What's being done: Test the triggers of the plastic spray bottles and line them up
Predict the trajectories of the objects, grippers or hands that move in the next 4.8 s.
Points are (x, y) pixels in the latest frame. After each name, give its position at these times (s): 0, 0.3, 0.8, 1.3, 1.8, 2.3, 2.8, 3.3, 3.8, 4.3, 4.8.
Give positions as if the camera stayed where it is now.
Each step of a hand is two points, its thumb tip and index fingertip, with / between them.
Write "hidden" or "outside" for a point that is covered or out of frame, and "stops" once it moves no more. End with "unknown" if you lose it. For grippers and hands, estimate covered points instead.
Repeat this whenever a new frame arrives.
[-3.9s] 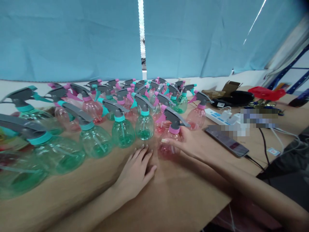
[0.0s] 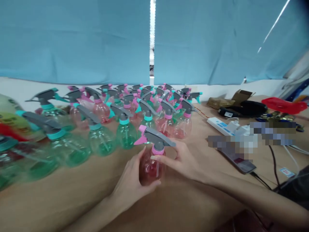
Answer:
pink spray bottle: (153, 160) (146, 164) (150, 165) (153, 156) stops
left hand: (154, 177)/(147, 148) (146, 184)/(140, 154) (150, 190)/(144, 158) (143, 181)/(140, 161) (142, 181)/(140, 162) stops
right hand: (154, 159)/(154, 149) (134, 166)/(138, 158) (124, 164)/(117, 156) (138, 141)/(134, 143) (137, 143)/(136, 142) (138, 142)/(141, 145) (139, 142)/(138, 140) (138, 142)/(137, 140) (139, 141)/(137, 140) stops

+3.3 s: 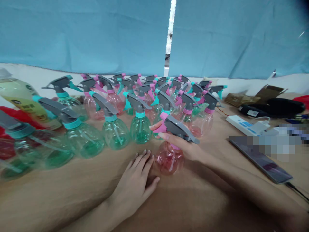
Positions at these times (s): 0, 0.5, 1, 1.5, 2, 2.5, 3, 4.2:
right hand: (160, 136)/(158, 134) (161, 135)/(158, 134) (160, 137)/(158, 133) (160, 137)/(159, 131) (159, 136)/(156, 133) (159, 134)/(164, 138) (160, 135)/(159, 135) (160, 135)/(154, 126)

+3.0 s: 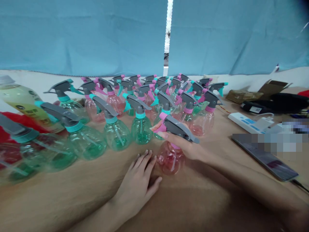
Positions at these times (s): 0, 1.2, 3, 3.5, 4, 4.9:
right hand: (160, 135)/(160, 135) (161, 135)/(154, 126) (161, 135)/(166, 139) (161, 137)/(156, 132) (162, 137)/(157, 128) (161, 137)/(158, 129)

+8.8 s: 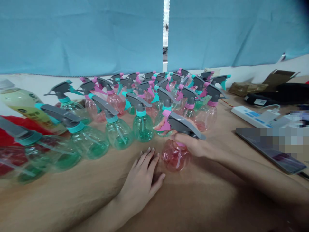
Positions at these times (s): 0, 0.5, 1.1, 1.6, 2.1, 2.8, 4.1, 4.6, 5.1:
pink spray bottle: hidden hidden (177, 147) (177, 147) (178, 145) (191, 150) (216, 110) (221, 116) (221, 116)
left hand: (163, 173)/(159, 157) (162, 173)/(160, 157) (162, 173)/(159, 156) (162, 173)/(159, 157) (163, 173)/(159, 156) (163, 169)/(161, 154) (226, 150)/(223, 138) (219, 156)/(218, 143) (161, 177)/(161, 161)

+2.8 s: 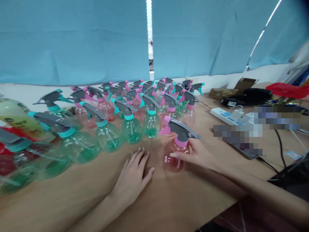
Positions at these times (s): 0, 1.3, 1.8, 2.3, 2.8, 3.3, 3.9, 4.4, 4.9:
pink spray bottle: (177, 150) (199, 112) (203, 117) stops
green spray bottle: (10, 174) (10, 174) (10, 174) (10, 174) (10, 174) (4, 170) outside outside (7, 190)
left hand: (151, 167)/(150, 154) (206, 146)/(203, 136) (200, 152)/(198, 141) (149, 175)/(149, 160) (39, 224)/(51, 204) (9, 182)/outside (2, 181)/outside outside (14, 196)/outside
right hand: (172, 155)/(169, 144) (202, 108)/(207, 108) (212, 116)/(214, 107) (155, 157)/(153, 148) (63, 205)/(57, 196) (28, 219)/(20, 212) (27, 212)/(27, 189) (36, 206)/(29, 178) (62, 199)/(48, 183)

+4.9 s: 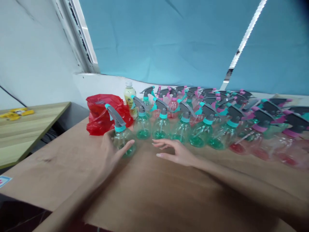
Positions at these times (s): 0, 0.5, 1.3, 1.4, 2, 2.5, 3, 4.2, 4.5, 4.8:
green spray bottle: (123, 135) (208, 159) (266, 161) (266, 160) (266, 157) (265, 155) (265, 156) stops
left hand: (132, 140)/(118, 131) (214, 175)/(194, 149) (228, 166)/(226, 150) (221, 162)/(219, 149) (214, 168)/(213, 155) (214, 169)/(212, 155) (215, 169)/(213, 155) stops
right hand: (158, 157)/(152, 142) (208, 162)/(205, 126) (243, 145)/(237, 138) (245, 145)/(239, 138) (245, 147)/(239, 138) (253, 140)/(244, 145) (250, 141)/(242, 141) (249, 142)/(235, 137) stops

